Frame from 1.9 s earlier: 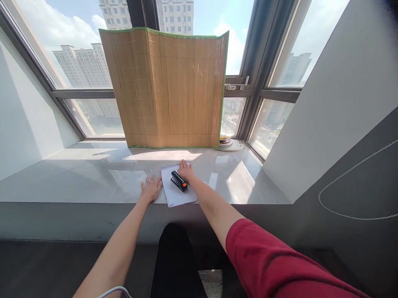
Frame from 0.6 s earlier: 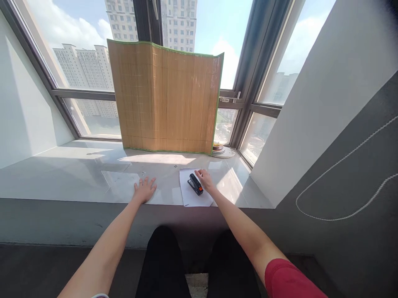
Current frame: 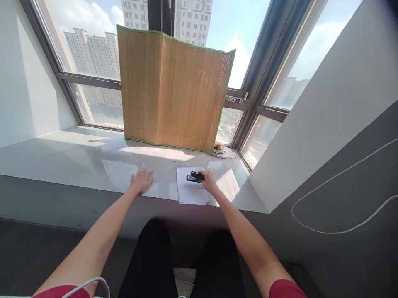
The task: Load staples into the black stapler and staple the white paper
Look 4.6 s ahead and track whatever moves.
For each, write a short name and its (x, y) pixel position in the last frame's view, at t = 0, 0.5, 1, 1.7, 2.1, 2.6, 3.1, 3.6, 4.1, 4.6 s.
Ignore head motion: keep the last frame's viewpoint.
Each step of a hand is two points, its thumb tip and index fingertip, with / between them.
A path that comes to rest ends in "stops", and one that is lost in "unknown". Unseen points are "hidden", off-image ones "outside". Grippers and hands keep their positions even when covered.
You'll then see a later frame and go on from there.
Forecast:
black stapler: (195, 177) (195, 180) (194, 180) (194, 180) (195, 179) (195, 179) (195, 179) (174, 179) (190, 176) (199, 178)
left hand: (153, 178)/(152, 171) (152, 179)/(151, 172) (185, 184)/(184, 178) (181, 183)/(181, 176) (178, 180)/(179, 173) (179, 180)/(179, 172) (168, 172)/(172, 170) (158, 172)/(169, 169) (160, 171)/(169, 170) (165, 171)/(173, 172)
right hand: (200, 181)/(197, 174) (206, 178)/(203, 175) (206, 176)/(202, 177) (206, 175)/(202, 178) (207, 176)/(203, 179) (207, 175)/(204, 179) (195, 180)/(195, 176) (177, 182)/(171, 182) (193, 178)/(190, 174) (195, 176)/(197, 173)

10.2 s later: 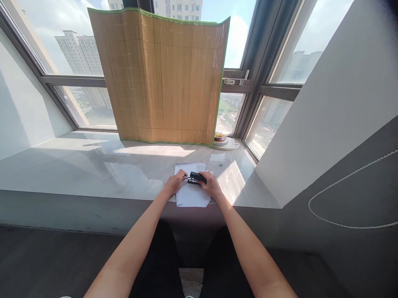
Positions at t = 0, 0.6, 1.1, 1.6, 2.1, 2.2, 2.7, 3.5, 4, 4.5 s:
black stapler: (197, 178) (198, 178) (198, 177) (201, 176) (202, 176) (202, 176) (196, 185) (222, 185) (218, 185) (217, 182)
left hand: (185, 178)/(187, 177) (184, 178)/(187, 177) (185, 178)/(186, 177) (183, 176)/(186, 176) (185, 175)/(187, 177) (185, 176)/(187, 177) (188, 185)/(188, 177) (189, 181)/(190, 180) (211, 196)/(210, 183) (207, 195)/(207, 186)
right hand: (200, 181)/(197, 174) (200, 181)/(197, 174) (201, 180)/(198, 173) (202, 179)/(201, 172) (203, 178)/(202, 172) (203, 178)/(202, 172) (198, 186)/(194, 179) (225, 186)/(221, 180) (220, 187)/(215, 178) (219, 183)/(213, 176)

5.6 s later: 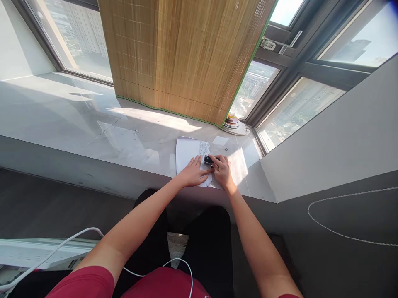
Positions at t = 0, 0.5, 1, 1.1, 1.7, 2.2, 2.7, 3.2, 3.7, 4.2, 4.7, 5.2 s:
black stapler: (210, 161) (209, 162) (209, 163) (209, 162) (215, 159) (216, 159) (216, 159) (221, 159) (239, 167) (250, 164) (207, 150) (203, 157)
white paper sheets: (193, 161) (193, 161) (193, 161) (193, 161) (193, 161) (193, 161) (193, 161) (193, 161) (193, 161) (193, 161) (193, 161) (202, 170)
left hand: (207, 177)/(213, 169) (207, 177)/(213, 170) (206, 177)/(211, 171) (206, 177)/(210, 171) (206, 176)/(212, 168) (206, 176)/(204, 164) (205, 176)/(204, 166) (205, 176)/(204, 165) (206, 176)/(205, 163) (205, 176)/(205, 164) (197, 160)/(199, 164) (152, 149)/(148, 143)
right hand: (214, 163)/(208, 156) (215, 164)/(207, 157) (214, 165)/(204, 158) (213, 165)/(204, 158) (219, 162)/(215, 153) (220, 161)/(216, 153) (220, 161)/(217, 153) (225, 161)/(226, 153) (243, 169)/(249, 159) (252, 166)/(259, 148) (212, 154)/(211, 144) (207, 161)/(204, 153)

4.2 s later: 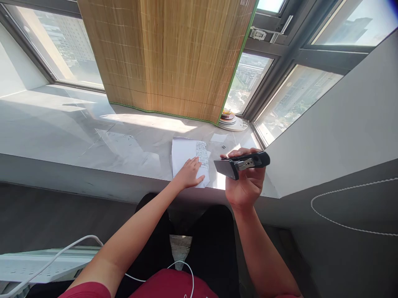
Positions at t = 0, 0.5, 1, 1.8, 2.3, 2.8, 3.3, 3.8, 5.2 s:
black stapler: (243, 164) (202, 151) (200, 158) (218, 164) (208, 158) (170, 148) (177, 152) (196, 156) (195, 154)
white paper sheets: (190, 162) (190, 162) (200, 171) (216, 172) (207, 165) (169, 156) (176, 160) (195, 164) (194, 164)
left hand: (203, 177)/(202, 164) (193, 161)/(196, 165) (148, 154)/(144, 147) (149, 155)/(145, 146) unknown
right hand: (244, 166)/(250, 147) (207, 155)/(205, 144) (204, 162)/(200, 153) (223, 151)/(222, 146) (208, 147)/(209, 142) (171, 138)/(172, 132) (179, 142)/(184, 134) (199, 146)/(203, 139) (197, 160)/(198, 156)

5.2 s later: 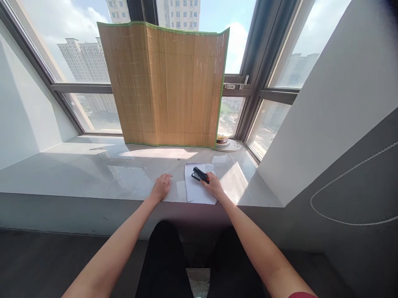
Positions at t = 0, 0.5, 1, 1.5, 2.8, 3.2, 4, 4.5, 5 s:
black stapler: (200, 175) (201, 176) (200, 176) (196, 174) (188, 177) (201, 175) stops
left hand: (171, 181)/(174, 176) (189, 186)/(189, 178) (184, 182)/(184, 173) (179, 176)/(180, 173) (178, 174)/(180, 175) (180, 175)/(181, 178) (183, 178)/(184, 181) (182, 176)/(182, 183) (182, 177)/(181, 183)
right hand: (203, 180)/(203, 177) (208, 174)/(207, 170) (211, 172)/(209, 170) (201, 175)/(200, 171) (198, 179)/(192, 176) (203, 176)/(207, 174) (185, 180)/(183, 179) (225, 170)/(224, 166) (226, 167)/(226, 168)

